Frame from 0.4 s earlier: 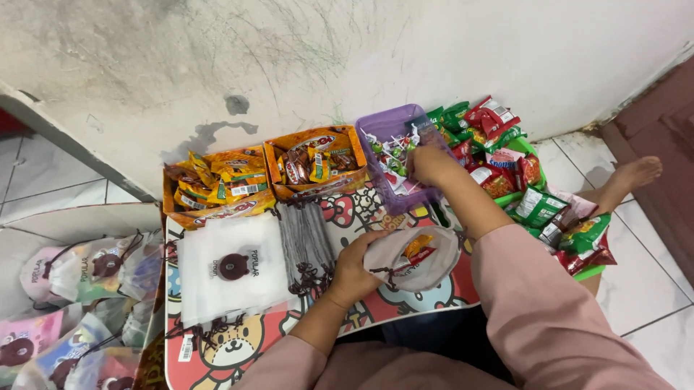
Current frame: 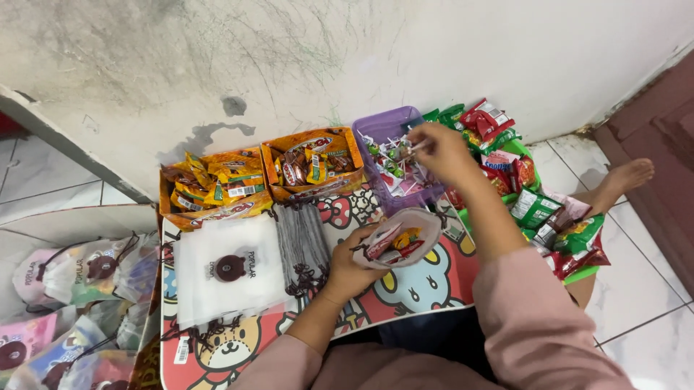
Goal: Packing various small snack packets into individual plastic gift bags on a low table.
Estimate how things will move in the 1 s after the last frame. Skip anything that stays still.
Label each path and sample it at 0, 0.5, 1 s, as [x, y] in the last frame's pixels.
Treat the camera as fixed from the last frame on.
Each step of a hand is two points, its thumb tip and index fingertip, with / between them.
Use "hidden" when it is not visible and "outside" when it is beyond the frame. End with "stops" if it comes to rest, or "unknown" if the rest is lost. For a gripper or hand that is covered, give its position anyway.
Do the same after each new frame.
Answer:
small lollipop with white stick: [415, 147] [440, 196] hidden
right hand: [418, 157]/[409, 142] [425, 183]/[418, 180] [393, 200]/[385, 186]

